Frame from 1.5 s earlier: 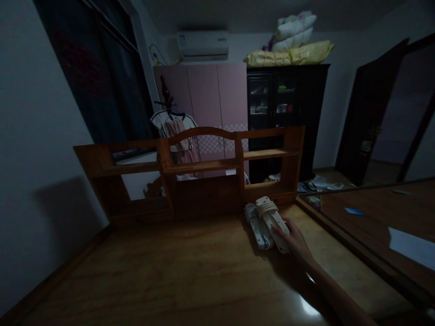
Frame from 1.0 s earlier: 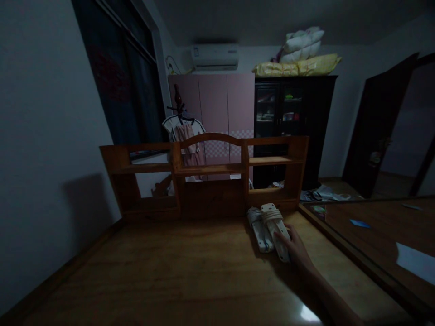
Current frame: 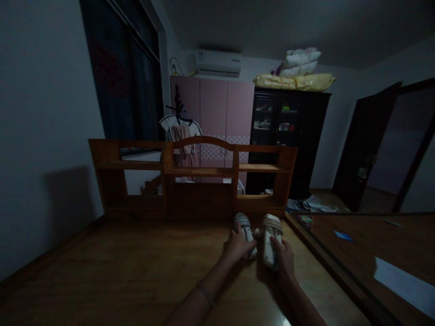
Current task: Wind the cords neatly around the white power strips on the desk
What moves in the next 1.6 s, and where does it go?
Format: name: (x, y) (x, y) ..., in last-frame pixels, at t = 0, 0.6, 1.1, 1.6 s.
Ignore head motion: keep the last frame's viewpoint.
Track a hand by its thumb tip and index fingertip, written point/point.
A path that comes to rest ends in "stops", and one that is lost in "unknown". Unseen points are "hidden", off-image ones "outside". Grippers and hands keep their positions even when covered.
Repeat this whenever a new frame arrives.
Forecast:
white power strip with beige cord: (272, 241) (242, 242) (142, 241) hidden
white power strip with gray cord: (245, 235) (196, 245) (100, 255) (84, 254)
left hand: (256, 242)/(239, 223) (201, 243)/(190, 234) (110, 254)/(95, 244) (87, 252)/(86, 252)
right hand: (274, 237)/(273, 238) (243, 242)/(246, 233) (148, 239)/(154, 233) unknown

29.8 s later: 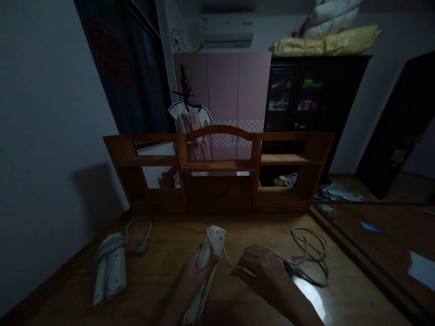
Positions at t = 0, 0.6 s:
white power strip with beige cord: (205, 272) (209, 264)
right hand: (237, 273)/(243, 274) (245, 269)/(240, 273)

